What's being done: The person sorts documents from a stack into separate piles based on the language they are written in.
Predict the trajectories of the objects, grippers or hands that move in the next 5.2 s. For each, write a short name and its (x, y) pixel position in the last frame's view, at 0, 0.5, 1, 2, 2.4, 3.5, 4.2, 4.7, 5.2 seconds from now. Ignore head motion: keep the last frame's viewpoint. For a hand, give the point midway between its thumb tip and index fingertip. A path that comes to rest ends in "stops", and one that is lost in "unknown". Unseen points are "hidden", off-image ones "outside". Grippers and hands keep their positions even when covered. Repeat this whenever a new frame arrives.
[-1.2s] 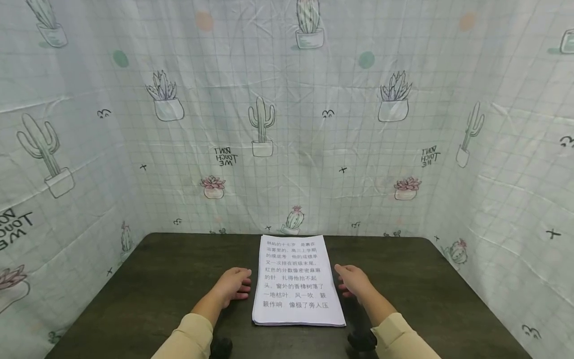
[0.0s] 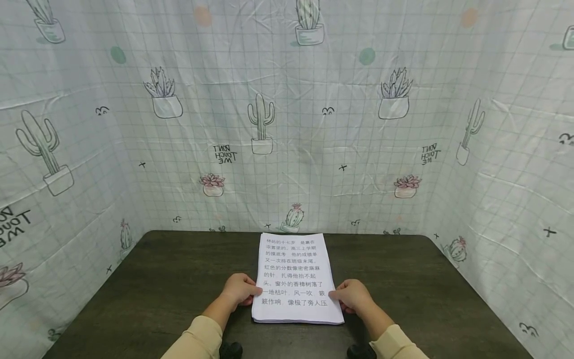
white sheet with Chinese text: (295, 274) (295, 274) (294, 272) (297, 263) (298, 256) (314, 251) (345, 250) (366, 259) (373, 264)
left hand: (270, 289) (268, 288) (265, 288) (269, 272) (270, 269) (286, 269) (320, 268) (342, 276) (350, 280)
right hand: (343, 295) (342, 293) (342, 294) (342, 289) (343, 284) (363, 273) (398, 274) (422, 282) (430, 284)

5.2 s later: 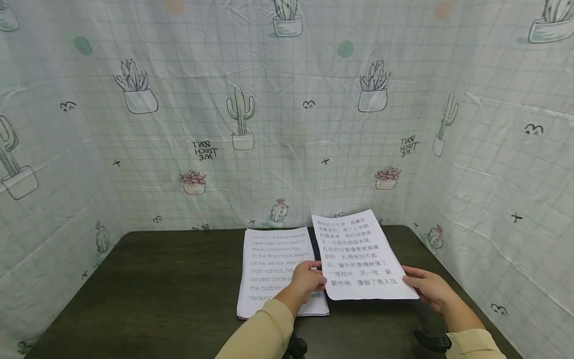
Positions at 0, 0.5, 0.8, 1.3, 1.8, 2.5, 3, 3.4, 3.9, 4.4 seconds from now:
left hand: (335, 272) (338, 275) (339, 277) (339, 279) (340, 278) (323, 266) (289, 255) (263, 252) (244, 257) (245, 262)
right hand: (411, 272) (414, 275) (414, 276) (414, 279) (419, 280) (396, 259) (370, 255) (354, 255) (338, 258) (333, 262)

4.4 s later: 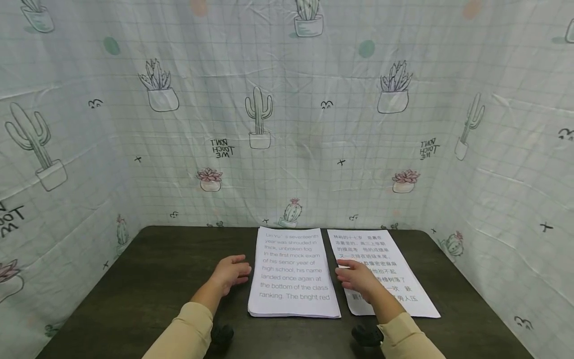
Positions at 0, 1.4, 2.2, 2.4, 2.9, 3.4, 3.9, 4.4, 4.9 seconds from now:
white sheet with English text: (291, 269) (292, 270) (292, 267) (293, 265) (295, 259) (295, 250) (278, 243) (258, 241) (236, 246)
left hand: (258, 261) (267, 278) (266, 278) (267, 275) (269, 272) (269, 268) (251, 262) (230, 261) (208, 265)
right hand: (346, 265) (340, 277) (341, 277) (341, 277) (341, 277) (342, 267) (325, 260) (305, 258) (284, 261)

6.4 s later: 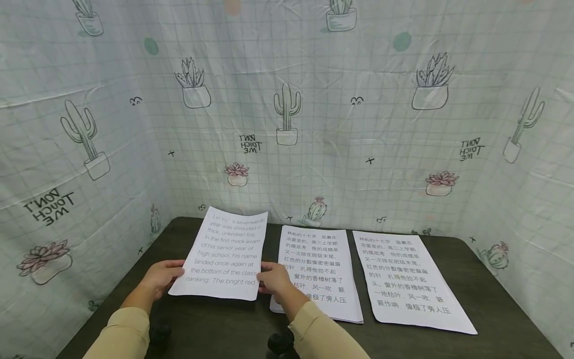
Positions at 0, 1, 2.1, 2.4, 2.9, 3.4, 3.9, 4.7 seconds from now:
left hand: (196, 265) (193, 268) (216, 252) (239, 249) (274, 253) (288, 257) (288, 262) (288, 273)
right hand: (269, 269) (264, 275) (288, 261) (302, 259) (336, 259) (358, 262) (366, 270) (362, 280)

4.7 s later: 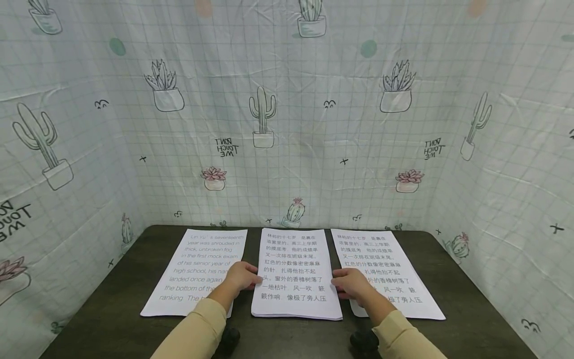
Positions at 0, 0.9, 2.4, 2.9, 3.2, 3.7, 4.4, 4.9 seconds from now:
white sheet with Chinese text: (295, 270) (294, 266) (304, 248) (323, 246) (333, 247) (348, 249) (366, 257) (371, 263)
left hand: (269, 276) (268, 274) (277, 262) (295, 260) (306, 261) (321, 262) (339, 267) (345, 272)
right hand: (341, 277) (339, 277) (352, 261) (372, 261) (383, 262) (399, 263) (418, 267) (425, 270)

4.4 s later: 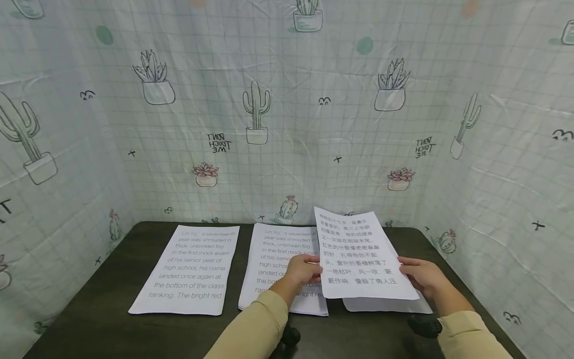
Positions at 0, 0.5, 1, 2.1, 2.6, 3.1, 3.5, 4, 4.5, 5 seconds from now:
white sheet with Chinese text: (358, 253) (363, 259) (366, 264) stops
left hand: (331, 264) (337, 269) (345, 275) (341, 268) (308, 257) (271, 255) (259, 257) (255, 266) (257, 276) (257, 276)
right hand: (407, 263) (414, 266) (417, 270) (416, 266) (394, 259) (365, 258) (345, 260) (331, 266) (331, 275) (330, 274)

